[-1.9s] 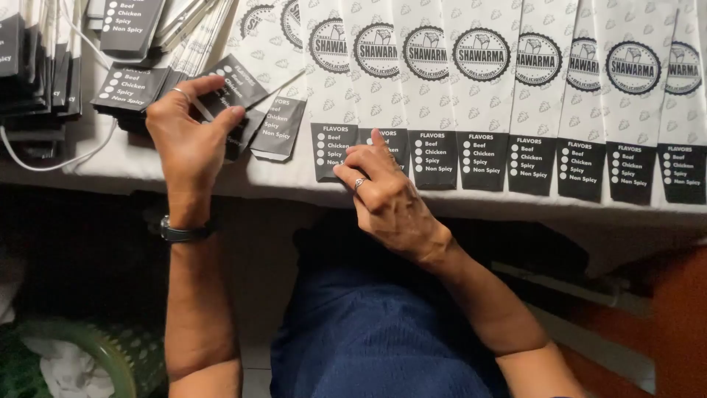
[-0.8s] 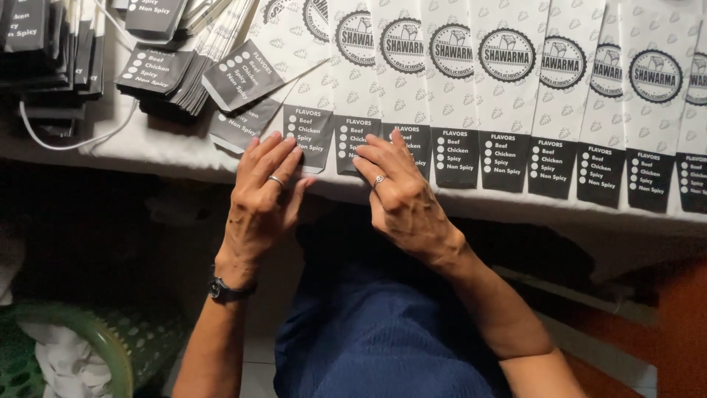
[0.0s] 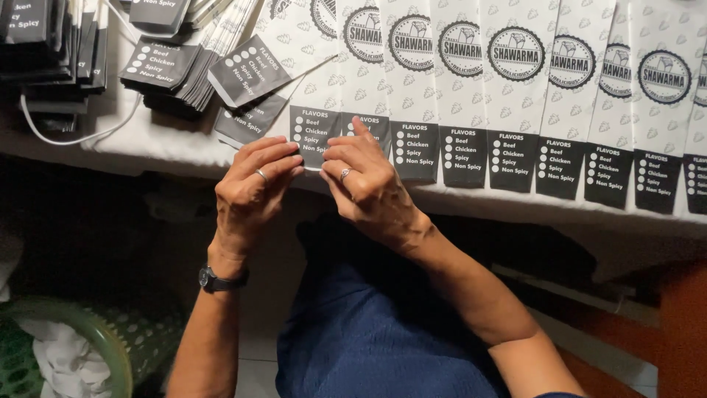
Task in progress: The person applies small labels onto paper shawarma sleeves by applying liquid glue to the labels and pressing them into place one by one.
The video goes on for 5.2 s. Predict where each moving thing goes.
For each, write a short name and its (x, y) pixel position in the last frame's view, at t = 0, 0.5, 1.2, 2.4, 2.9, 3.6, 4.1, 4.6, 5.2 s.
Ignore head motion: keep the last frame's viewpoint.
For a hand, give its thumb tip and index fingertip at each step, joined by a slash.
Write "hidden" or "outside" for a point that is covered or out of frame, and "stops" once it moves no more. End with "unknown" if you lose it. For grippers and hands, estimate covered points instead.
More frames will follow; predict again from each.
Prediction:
printed paper shawarma sleeve: (287, 92) (287, 92) (294, 86) (298, 84) (301, 84) (301, 84) (299, 87) (304, 84) (304, 84)
printed paper shawarma sleeve: (298, 36) (298, 36) (298, 36) (298, 36) (298, 36) (298, 36) (289, 41) (272, 52) (269, 57)
left hand: (303, 167)/(302, 159) (300, 155)/(297, 151) (286, 173)/(255, 149) (244, 153)/(245, 146) (211, 128)/(218, 134) (177, 101)/(126, 44) (218, 89)/(220, 87) (211, 142)/(216, 115) (202, 142)/(210, 132)
right hand: (316, 171)/(323, 168) (321, 162)/(326, 164) (317, 166)/(297, 156) (254, 158)/(268, 158) (267, 154)/(269, 155) (271, 149)/(269, 158) (268, 153)/(260, 156) (259, 149)/(243, 140) (216, 150)/(231, 154)

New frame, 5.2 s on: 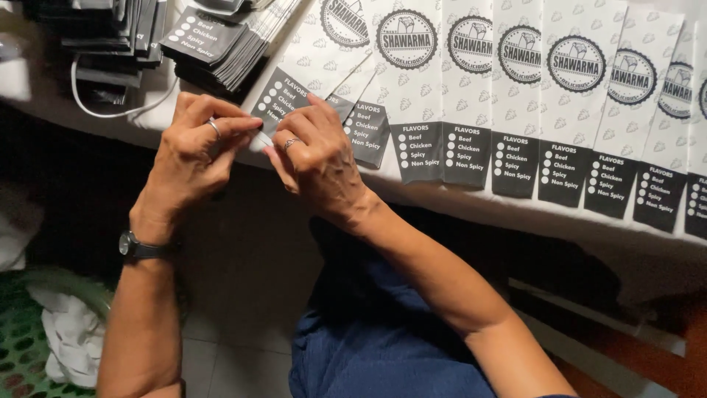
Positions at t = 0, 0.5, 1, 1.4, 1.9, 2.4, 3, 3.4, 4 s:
left hand: (250, 132)/(261, 123) (252, 125)/(261, 114) (258, 112)/(258, 111) (254, 115)/(259, 109) (250, 112)/(259, 95) (376, 151)/(374, 125) (358, 148)/(340, 114) (504, 133)/(509, 127) outside
right hand: (266, 141)/(281, 147) (271, 135)/(280, 144) (278, 132)/(276, 131) (283, 147)/(281, 146) (330, 186)/(316, 149) (411, 178)/(419, 155) (415, 162)/(431, 139) outside outside

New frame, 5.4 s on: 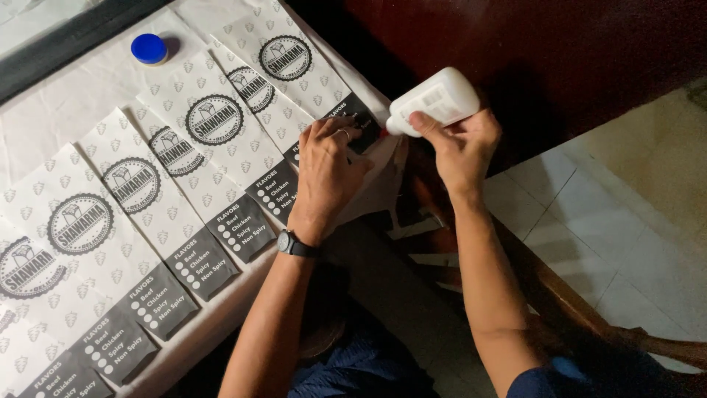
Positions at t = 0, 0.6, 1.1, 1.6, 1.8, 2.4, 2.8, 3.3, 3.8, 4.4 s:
white glue bottle with red nozzle: (433, 104) (456, 103) (416, 118) (426, 110) (461, 110) (394, 137) (409, 130) (373, 149) (421, 133) (327, 186)
left hand: (370, 166)/(358, 138) (375, 146)/(361, 137) (351, 143)/(358, 138) (347, 143)/(357, 141) (341, 148)/(347, 142) (336, 192)/(318, 172) (335, 185)/(317, 172) (313, 178)/(318, 171) (289, 188)/(293, 187) (296, 228)/(285, 210)
right hand: (414, 118)/(445, 98) (432, 113)/(468, 91) (398, 131)/(430, 105) (403, 123)/(436, 103) (442, 111)/(471, 100) (371, 157)/(398, 129) (386, 151)/(416, 120) (351, 167)/(380, 136) (409, 136)/(427, 121) (312, 210)/(330, 181)

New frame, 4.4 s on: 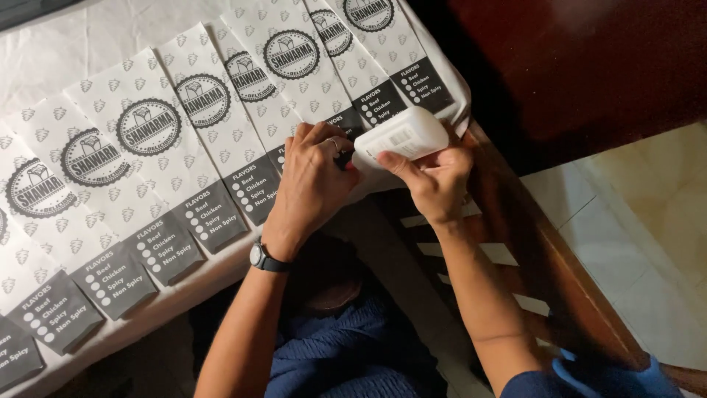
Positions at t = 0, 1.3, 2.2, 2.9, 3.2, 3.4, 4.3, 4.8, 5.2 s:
white glue bottle with red nozzle: (401, 137) (526, 146) (458, 124) (490, 117) (490, 117) (461, 130) (352, 168) (395, 152) (367, 162)
left hand: (358, 175)/(352, 155) (381, 262)/(392, 254) (365, 262)/(371, 257) (358, 267)/(364, 263) (347, 261)/(348, 250) (301, 220)/(300, 220) (319, 195)/(308, 178) (314, 189)/(307, 178) (295, 180)/(308, 180)
right hand: (381, 158)/(405, 133) (536, 154)/(542, 136) (459, 127)/(465, 116) (493, 120)/(497, 106) (497, 121)/(497, 105) (463, 135)/(476, 120) (344, 185)/(360, 159) (382, 171)/(400, 141) (359, 185)/(374, 158)

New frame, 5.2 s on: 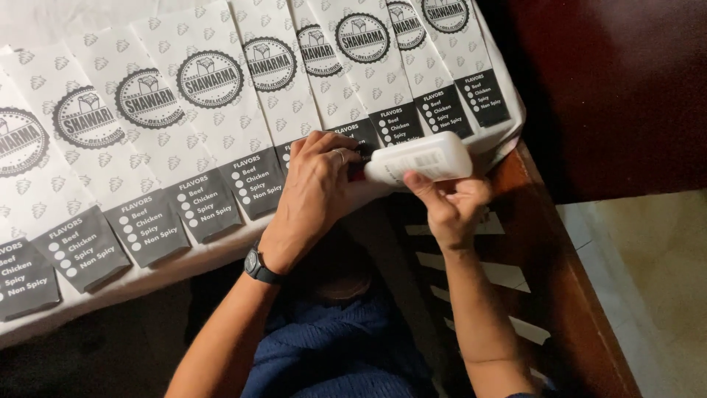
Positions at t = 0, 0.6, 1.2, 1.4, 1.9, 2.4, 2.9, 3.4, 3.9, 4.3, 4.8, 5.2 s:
white glue bottle with red nozzle: (419, 161) (469, 151) (382, 170) (356, 176) (400, 166) (399, 167) (372, 171) (303, 189) (311, 191) (374, 171) (280, 195) (283, 193)
left hand: (355, 165)/(367, 168) (314, 179)/(315, 176) (310, 211)/(303, 185) (308, 209)/(303, 184) (313, 197)/(304, 184) (292, 186)/(305, 185) (256, 216)/(248, 203) (257, 231)/(246, 205) (242, 205)/(249, 203) (235, 207)/(248, 205) (212, 251)/(194, 231) (210, 248)/(193, 232)
right hand: (405, 183)/(426, 159) (469, 150)/(483, 134) (367, 190)/(388, 170) (346, 193)/(370, 173) (395, 187)/(422, 159) (392, 182)/(411, 161) (367, 190)/(393, 160) (294, 211)/(319, 180) (302, 209)/(326, 180) (367, 188)/(390, 162) (275, 215)/(296, 179) (279, 211)/(301, 177)

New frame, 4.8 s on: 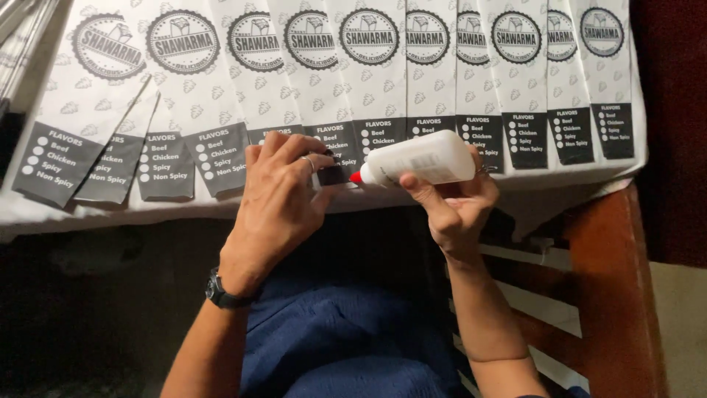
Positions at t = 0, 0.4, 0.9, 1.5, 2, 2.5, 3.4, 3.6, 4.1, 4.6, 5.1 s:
white glue bottle with red nozzle: (418, 161) (421, 160) (395, 165) (407, 157) (347, 162) (352, 166) (307, 162) (275, 168) (318, 162) (334, 156) (253, 161)
left hand: (337, 194)/(331, 170) (336, 190)/(329, 171) (319, 165)/(330, 169) (289, 185)/(284, 173) (282, 198)/(284, 175) (273, 181)/(285, 172) (226, 204)/(219, 181) (229, 214)/(218, 184) (225, 189)/(219, 181) (185, 187)/(210, 181) (161, 206)/(151, 195)
right hand: (404, 178)/(440, 150) (409, 176)/(445, 149) (381, 183)/(421, 153) (394, 175)/(430, 147) (347, 188)/(374, 162) (341, 186)/(371, 157) (300, 188)/(323, 162) (268, 194)/(289, 168) (314, 187)/(343, 153) (325, 174)/(358, 145) (249, 190)/(271, 148)

